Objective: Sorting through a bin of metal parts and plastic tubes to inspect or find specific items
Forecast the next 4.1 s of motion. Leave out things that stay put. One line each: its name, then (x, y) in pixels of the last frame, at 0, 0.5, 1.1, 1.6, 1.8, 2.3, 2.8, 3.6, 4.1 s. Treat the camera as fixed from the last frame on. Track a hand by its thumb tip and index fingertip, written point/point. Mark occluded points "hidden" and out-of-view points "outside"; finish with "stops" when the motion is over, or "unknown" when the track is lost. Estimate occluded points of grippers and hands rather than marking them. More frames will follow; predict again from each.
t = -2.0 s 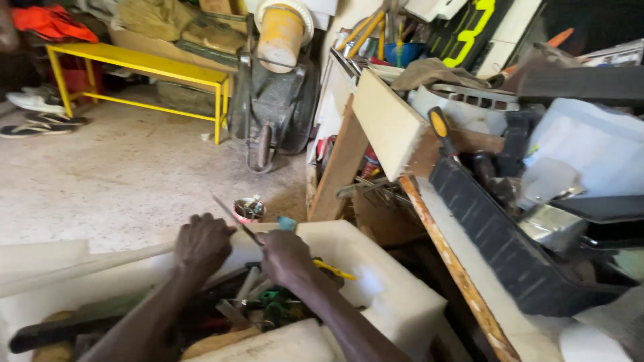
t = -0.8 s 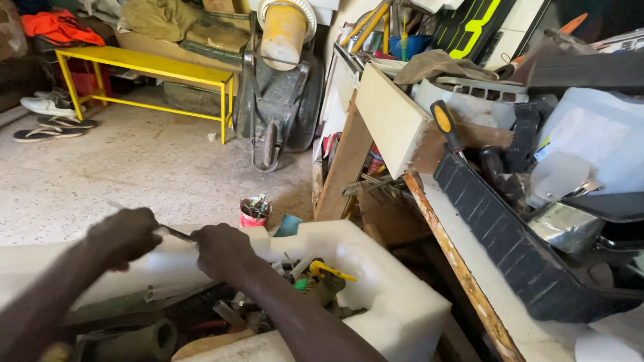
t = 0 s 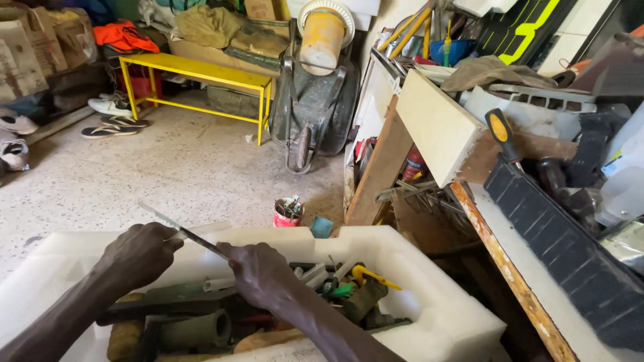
hacksaw blade: (196, 238) (189, 241) (185, 233) (179, 246) (186, 240) (187, 244) (193, 240) (178, 215) (196, 257)
long translucent plastic tube: (86, 277) (77, 289) (59, 285) (61, 294) (63, 293) (65, 299) (69, 303) (68, 291) (58, 301)
left hand: (179, 239)/(172, 255) (178, 247)/(168, 261) (164, 241)/(159, 242) (166, 260)/(156, 255) (173, 254)/(162, 240) (176, 254)/(169, 247) (184, 250)/(182, 242) (175, 245)/(174, 253) (168, 233)/(163, 247)
right hand: (237, 261)/(215, 245) (238, 268)/(216, 245) (228, 259)/(209, 239) (227, 280)/(203, 258) (234, 282)/(213, 249) (235, 280)/(215, 251) (231, 278)/(221, 249) (208, 248)/(194, 225) (241, 299)/(218, 270)

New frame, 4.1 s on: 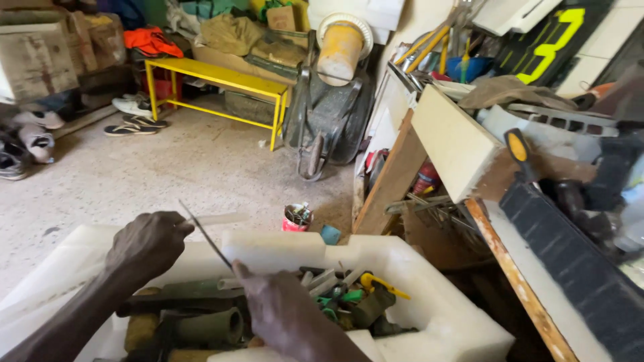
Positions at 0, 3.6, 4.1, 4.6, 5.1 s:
hacksaw blade: (216, 248) hidden (311, 246) (265, 240) (251, 231)
long translucent plastic tube: (86, 282) (109, 275) (101, 278) (111, 263) (112, 267)
short translucent tube piece: hidden (245, 268) (252, 266) (225, 259) (258, 222)
left hand: (189, 225)/(183, 239) (222, 240)/(224, 241) (227, 244)/(233, 235) (222, 219)/(225, 214) (223, 234)/(226, 224)

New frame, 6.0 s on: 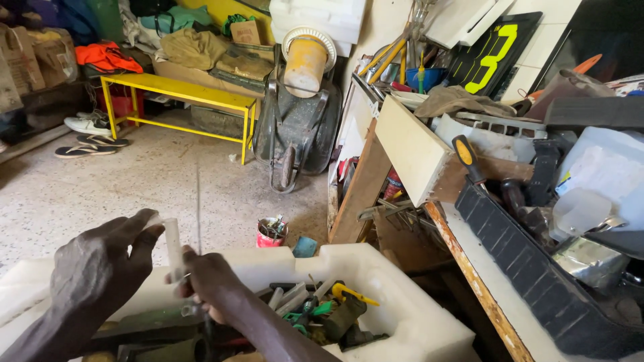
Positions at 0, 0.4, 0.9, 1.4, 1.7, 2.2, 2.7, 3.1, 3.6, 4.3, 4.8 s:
hacksaw blade: (198, 236) (259, 270) (193, 258) (275, 209) (262, 218) (237, 234) (253, 199) (261, 203) (227, 206) (243, 230) (225, 233)
long translucent plastic tube: (40, 299) (68, 303) (45, 298) (67, 303) (53, 300) (68, 300) (76, 315) (69, 311) (64, 315) (86, 277) (81, 310)
short translucent tube piece: (174, 251) (220, 235) (179, 255) (224, 232) (216, 233) (217, 250) (226, 252) (221, 246) (208, 272) hidden hidden
left hand: (157, 228)/(153, 217) (185, 257)/(179, 257) (169, 234)/(164, 216) (189, 253)/(185, 249) (181, 248)/(179, 237) (199, 255)/(199, 246) (200, 279)/(190, 282) (192, 267)/(180, 276) (179, 262)/(174, 272) (196, 259)/(208, 241) (204, 267)/(210, 248)
right hand: (188, 247)/(169, 281) (253, 209)/(252, 226) (187, 276)/(178, 290) (255, 210)/(257, 228) (245, 222)/(240, 238) (227, 250)/(214, 255) (241, 218)/(238, 220) (243, 219)/(240, 223) (221, 232)/(227, 241) (236, 252)/(249, 256) (214, 246)/(217, 252)

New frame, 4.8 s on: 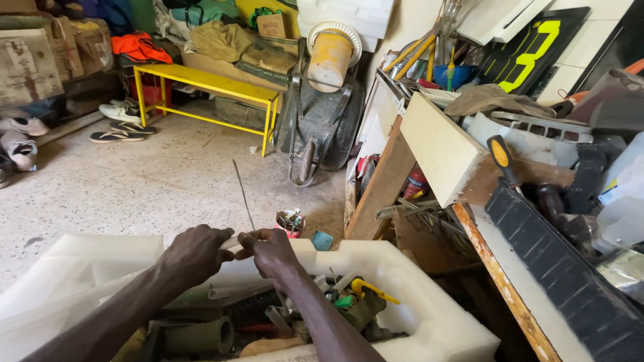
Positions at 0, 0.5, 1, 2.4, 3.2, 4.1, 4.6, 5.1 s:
hacksaw blade: (252, 223) (262, 206) (232, 227) (226, 241) (244, 244) (248, 250) (238, 248) (239, 246)
long translucent plastic tube: (116, 287) (106, 285) (102, 288) (105, 289) (108, 285) stops
left hand: (229, 255)/(235, 237) (219, 252)/(226, 235) (215, 253)/(212, 249) (209, 253)/(207, 254) (215, 240)/(205, 244) (224, 245)/(201, 235) (213, 255)/(198, 264) (215, 251)/(200, 265)
right hand: (241, 235)/(243, 241) (251, 222)/(253, 227) (247, 238)/(243, 243) (237, 259)/(232, 251) (267, 254)/(270, 254) (254, 254)/(270, 258) (258, 270)/(248, 259) (253, 271)/(246, 264)

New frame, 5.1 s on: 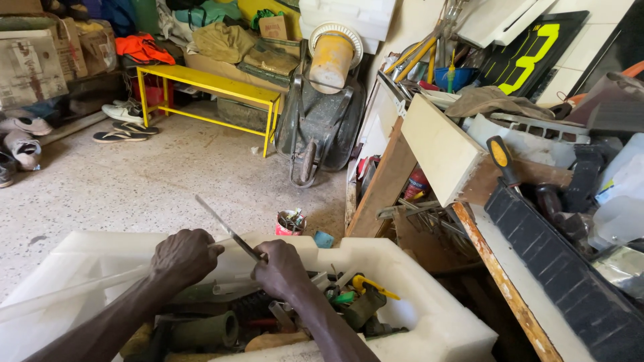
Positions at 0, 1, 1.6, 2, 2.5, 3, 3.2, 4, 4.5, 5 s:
hacksaw blade: (243, 244) (227, 243) (265, 209) (275, 210) (268, 190) (298, 211) (273, 256) (244, 245) (230, 244) (224, 242)
left hand: (220, 249)/(206, 263) (207, 251)/(204, 260) (221, 253)/(216, 248) (218, 252)/(215, 248) (220, 252)/(215, 249) (219, 252)/(214, 247) (219, 255)/(215, 249) (217, 253)/(205, 263) (219, 250)/(206, 262) (215, 253)/(211, 260)
right hand: (257, 269)/(250, 261) (253, 271)/(228, 251) (280, 204)/(258, 204) (260, 224)/(263, 201) (250, 176)/(260, 187) (277, 114)/(267, 143) (246, 197)/(244, 214) (260, 254)/(259, 248) (257, 265)/(235, 241) (252, 264)/(238, 259)

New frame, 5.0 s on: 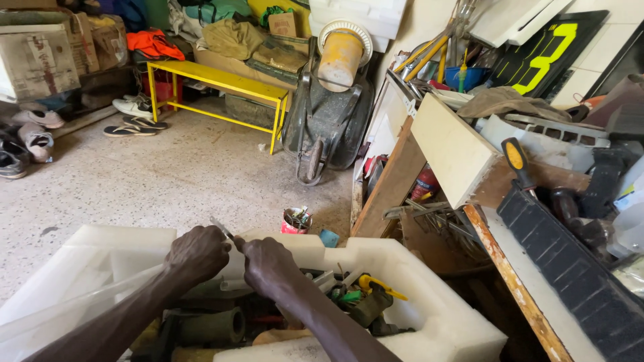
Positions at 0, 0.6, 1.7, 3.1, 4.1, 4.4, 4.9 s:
hacksaw blade: (231, 238) (230, 237) (236, 238) (240, 237) stops
long translucent plastic tube: (121, 285) (119, 288) (138, 280) (131, 287) (131, 290) (130, 288) (128, 283)
left hand: (223, 249)/(218, 256) (228, 253)/(221, 255) (229, 249)/(221, 257) (232, 256)/(226, 259) (232, 259)/(225, 262) (236, 261)/(230, 261) (232, 256)/(227, 260)

